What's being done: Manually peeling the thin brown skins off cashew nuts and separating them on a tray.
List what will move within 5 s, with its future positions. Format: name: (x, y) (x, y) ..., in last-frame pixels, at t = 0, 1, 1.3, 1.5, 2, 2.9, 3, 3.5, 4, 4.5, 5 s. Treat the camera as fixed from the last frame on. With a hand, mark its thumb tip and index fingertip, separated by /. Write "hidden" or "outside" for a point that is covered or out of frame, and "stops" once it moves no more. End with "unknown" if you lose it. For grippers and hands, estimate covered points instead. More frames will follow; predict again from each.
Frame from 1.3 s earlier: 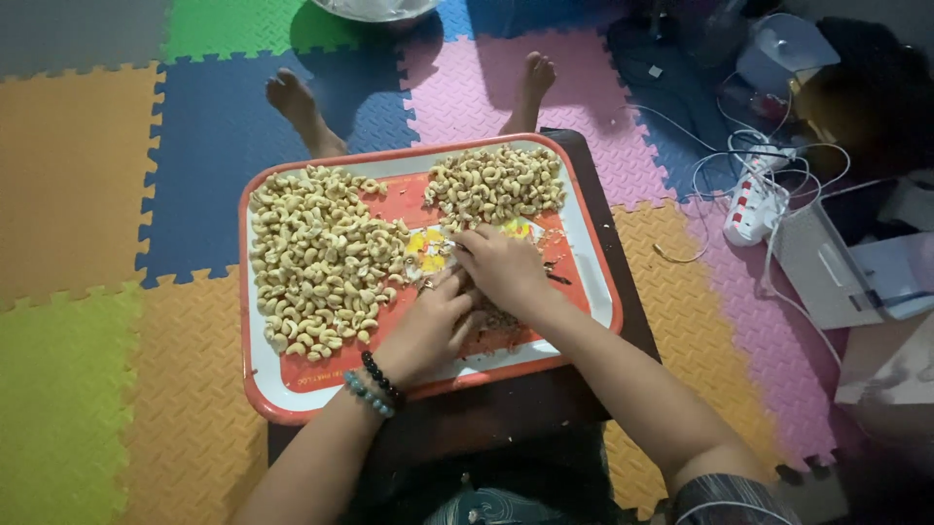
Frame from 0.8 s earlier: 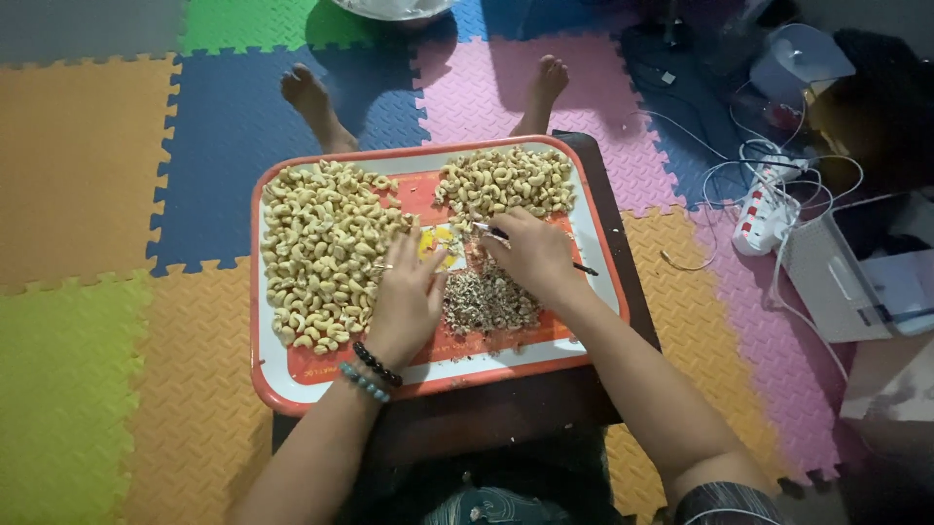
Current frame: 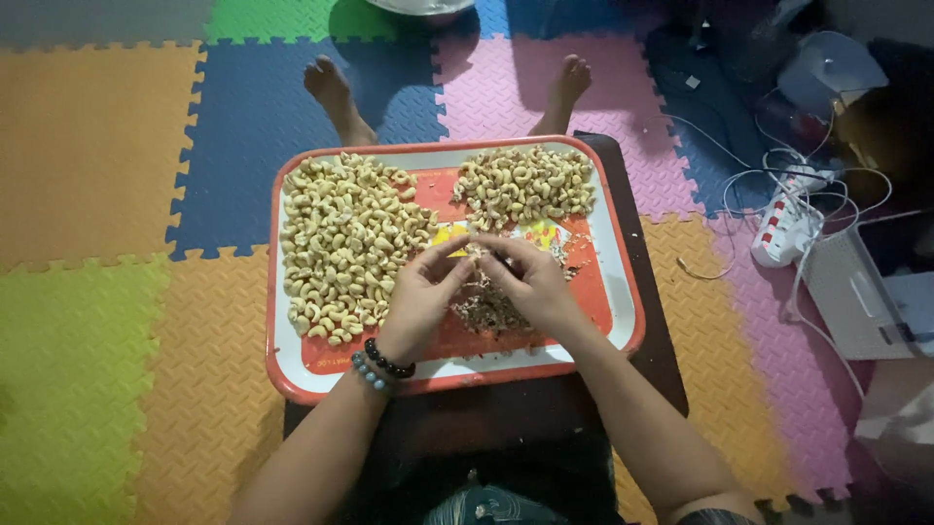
small dark-handled peeling knife: (517, 265) (510, 279) (513, 280) (516, 278) (516, 283) (530, 285) (528, 289) (514, 285) (516, 271) (518, 282) (531, 287)
left hand: (468, 262)/(464, 238) (462, 260)/(464, 245) (463, 261)/(463, 248) (461, 259)/(464, 247) (461, 259)/(469, 256) (472, 270)/(470, 258) (475, 269)/(471, 254) (472, 272)/(469, 257) (472, 269)/(462, 252) (476, 268)/(466, 257) (472, 267)/(464, 260)

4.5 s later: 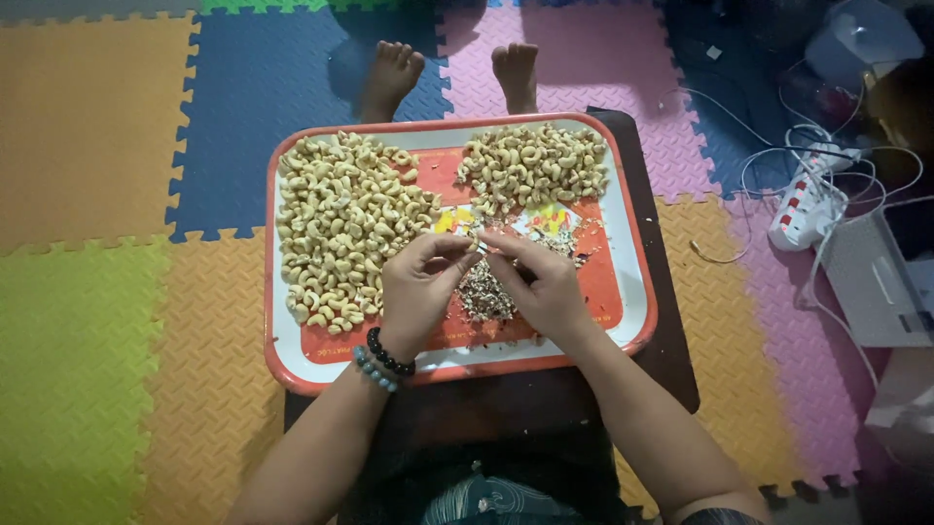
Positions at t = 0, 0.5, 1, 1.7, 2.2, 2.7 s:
small dark-handled peeling knife: (525, 271) (538, 276) (523, 278) (532, 266) (531, 224) (537, 241)
cashew nut: (476, 244) (473, 244) (470, 249) (471, 241) (435, 225) hidden
left hand: (481, 255)/(471, 244) (477, 255)/(469, 247) (481, 253)/(470, 253) (477, 251)/(460, 248) (432, 242)/(439, 221) (476, 259)/(475, 231)
right hand: (491, 254)/(481, 234) (493, 255)/(478, 236) (488, 260)/(476, 245) (501, 251)/(486, 238) (485, 216)/(476, 207) (488, 248)/(484, 234)

